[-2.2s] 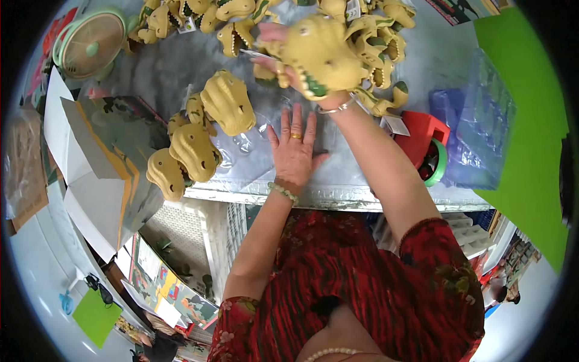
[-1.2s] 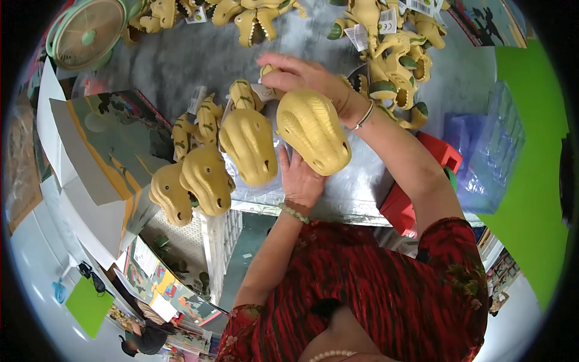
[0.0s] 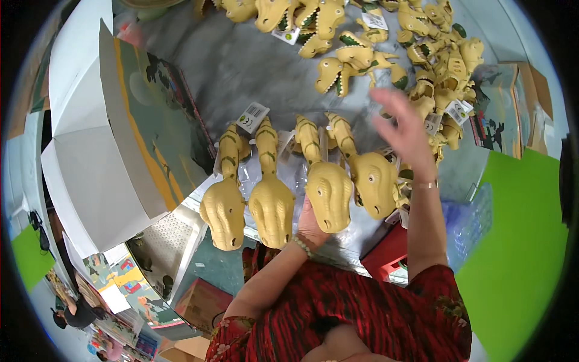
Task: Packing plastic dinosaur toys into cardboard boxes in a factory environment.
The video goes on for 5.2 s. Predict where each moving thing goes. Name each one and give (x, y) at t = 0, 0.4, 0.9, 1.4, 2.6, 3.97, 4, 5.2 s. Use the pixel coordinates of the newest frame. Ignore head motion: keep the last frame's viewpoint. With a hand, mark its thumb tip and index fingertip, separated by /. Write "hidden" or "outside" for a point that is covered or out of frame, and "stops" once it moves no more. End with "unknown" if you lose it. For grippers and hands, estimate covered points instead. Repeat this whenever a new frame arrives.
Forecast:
green toy dinosaur: hidden hidden hidden (148, 223) (219, 281) (321, 256) (316, 256) (293, 224)
left hand: (333, 205)/(341, 186) (351, 200)/(358, 180) (309, 216)/(311, 204) (158, 226)/(157, 227) (230, 312)/(231, 296) (271, 234)/(264, 233) (270, 234)/(264, 233) (286, 195)/(263, 168)
right hand: (373, 122)/(371, 89) (365, 59)/(371, 36) (492, 110)/(485, 95) (376, 312)/(355, 281) (204, 265)/(190, 236) (293, 226)/(295, 213) (288, 225)/(291, 212) (272, 187)/(269, 175)

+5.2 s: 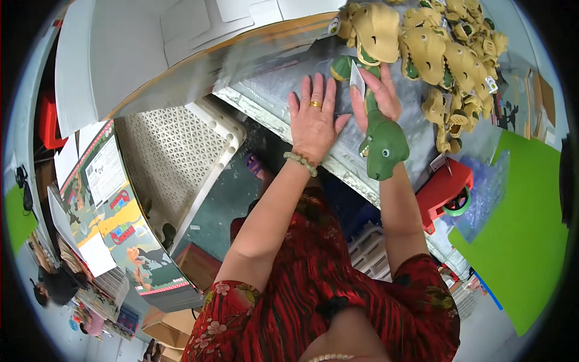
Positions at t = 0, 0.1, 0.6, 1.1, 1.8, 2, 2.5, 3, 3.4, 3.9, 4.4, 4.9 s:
green toy dinosaur: (378, 129) (381, 127) (368, 119) (385, 97) (403, 99) (391, 105) (396, 110) (392, 96) (397, 87) (388, 88) (377, 73) (377, 73)
yellow toy dinosaur: hidden hidden hidden hidden hidden hidden hidden hidden hidden hidden (450, 124) (467, 164)
right hand: (358, 88)/(367, 68) (357, 89)/(364, 69) (359, 93)/(358, 76) (361, 82)/(363, 62) (352, 83)/(374, 51) (357, 121)/(385, 77) (345, 90)/(370, 60) (364, 71)/(363, 61) (362, 65)/(359, 50) (350, 83)/(373, 60) (433, 128)/(437, 125) (475, 155)/(477, 141)

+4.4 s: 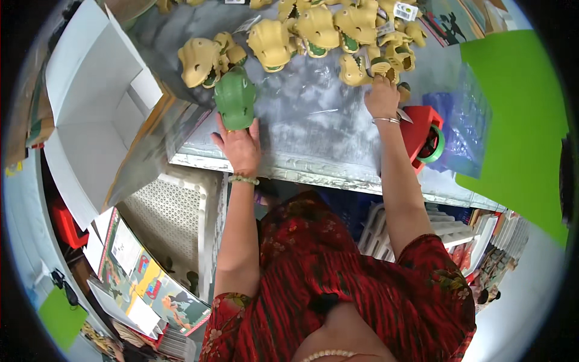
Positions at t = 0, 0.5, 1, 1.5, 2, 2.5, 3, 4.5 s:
yellow toy dinosaur: (387, 74) (408, 104) (358, 106) (363, 155) (346, 121) (353, 119) (319, 124) (313, 109)
left hand: (254, 122)/(239, 110) (306, 148)/(302, 136) (329, 152)/(331, 139) (317, 170)/(322, 158) (302, 149)/(297, 145) (308, 140)/(295, 126) (286, 126)/(272, 104) (282, 126)/(273, 105)
right hand: (374, 88)/(376, 83) (412, 90)/(408, 76) (376, 129)/(354, 108) (335, 140)/(317, 129) (328, 146)/(329, 116) (332, 115)/(333, 95) (288, 97)/(284, 82) (277, 86)/(269, 78)

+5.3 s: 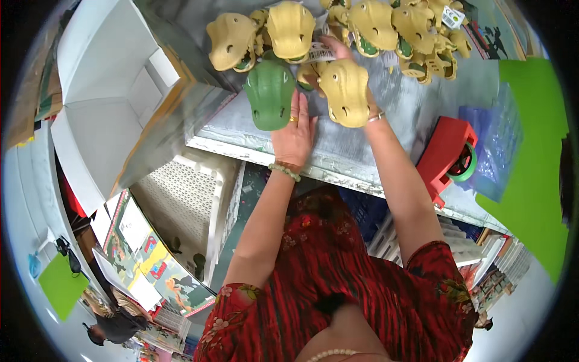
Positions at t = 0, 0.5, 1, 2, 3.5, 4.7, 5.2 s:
yellow toy dinosaur: (340, 87) (339, 83) (341, 71) (332, 74) stops
yellow toy dinosaur: hidden hidden hidden hidden (436, 95) (397, 154) (403, 153)
left hand: (313, 117)/(301, 93) (315, 123)/(304, 97) (315, 122)/(302, 97) (310, 114)/(299, 90) (404, 137)/(390, 113) (352, 132)/(349, 122) (355, 127)/(350, 123)
right hand: (314, 74)/(319, 44) (312, 80)/(308, 62) (309, 67)/(311, 50) (365, 97)/(376, 86) (405, 161)/(424, 153) (360, 151)/(373, 131) (372, 137)/(375, 124)

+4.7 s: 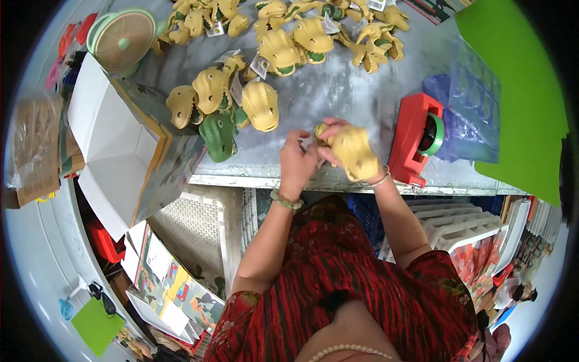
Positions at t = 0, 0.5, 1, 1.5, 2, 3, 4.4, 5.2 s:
yellow toy dinosaur: (347, 148) (356, 145) (330, 106) (309, 118) (299, 87) (292, 94) stops
yellow toy dinosaur: hidden hidden hidden hidden hidden (395, 26) (404, 122) (395, 143)
left hand: (311, 142)/(307, 133) (313, 136)/(310, 134) (303, 135)/(300, 118) (302, 130)/(298, 116) (304, 134)/(302, 118) (300, 144)/(305, 132) (340, 128)/(362, 134) (335, 123)/(338, 124)
right hand: (319, 156)/(323, 135) (331, 140)/(327, 128) (295, 91)/(298, 72) (289, 104)/(287, 86) (280, 102)/(275, 84) (386, 33)/(400, 25) (377, 135)/(371, 125) (351, 130)/(356, 113)

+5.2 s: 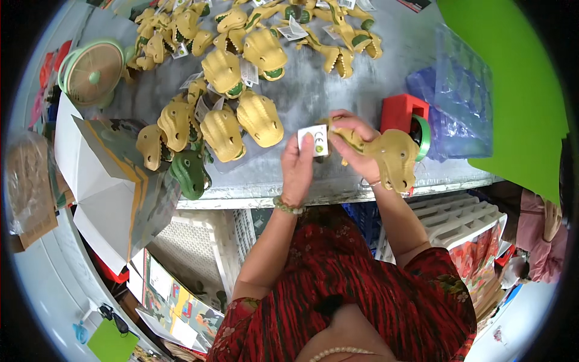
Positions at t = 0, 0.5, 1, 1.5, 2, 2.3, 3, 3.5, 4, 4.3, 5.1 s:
yellow toy dinosaur: (264, 52) (264, 52) (264, 52) (264, 52) (264, 52) (264, 52) (272, 63) (272, 64) (281, 69) (278, 77) (287, 69)
green toy dinosaur: (190, 170) (190, 170) (190, 170) (190, 170) (190, 170) (190, 170) (200, 174) (196, 176) (206, 182) (211, 193) (224, 199)
yellow toy dinosaur: (221, 131) (221, 131) (221, 131) (221, 131) (221, 131) (221, 131) (235, 149) (231, 149) (241, 153) (242, 163) (255, 166)
yellow toy dinosaur: (258, 116) (258, 116) (258, 116) (258, 116) (258, 116) (258, 116) (278, 135) (278, 143) (287, 148) (289, 157) (302, 156)
yellow toy dinosaur: (378, 152) (318, 126) (296, 111) (319, 105) (317, 98) (327, 101) (336, 122) (338, 132) (340, 144) (339, 152) (353, 149)
yellow toy dinosaur: (152, 146) (152, 146) (152, 146) (152, 146) (152, 146) (152, 146) (163, 132) (162, 129) (172, 135) (177, 144) (184, 148)
yellow toy dinosaur: (177, 121) (177, 121) (177, 121) (177, 121) (177, 121) (177, 121) (190, 117) (188, 117) (201, 121) (207, 129) (217, 130)
yellow toy dinosaur: (222, 71) (222, 71) (222, 71) (222, 71) (222, 71) (222, 71) (247, 78) (246, 81) (257, 88) (251, 98) (260, 93)
clear plastic tray: (242, 156) (242, 156) (242, 156) (242, 156) (242, 156) (242, 156) (226, 121) (231, 120) (238, 123) (241, 132) (250, 135)
left hand: (311, 138)/(315, 138) (295, 141)/(293, 126) (293, 149)/(291, 133) (285, 156)/(286, 143) (192, 184)/(190, 172) (191, 151)/(195, 136) (214, 147)/(210, 139) (214, 151)/(218, 138) (217, 136)/(215, 125) (231, 167)/(224, 155) (231, 172)/(219, 161)
right hand: (329, 144)/(332, 126) (284, 106)/(279, 92) (278, 107)/(271, 94) (285, 104)/(283, 73) (308, 102)/(305, 73) (305, 65)/(298, 55) (304, 69)/(302, 58) (307, 77)/(303, 62) (283, 89)/(287, 71) (287, 88)/(288, 68) (292, 73)/(285, 62)

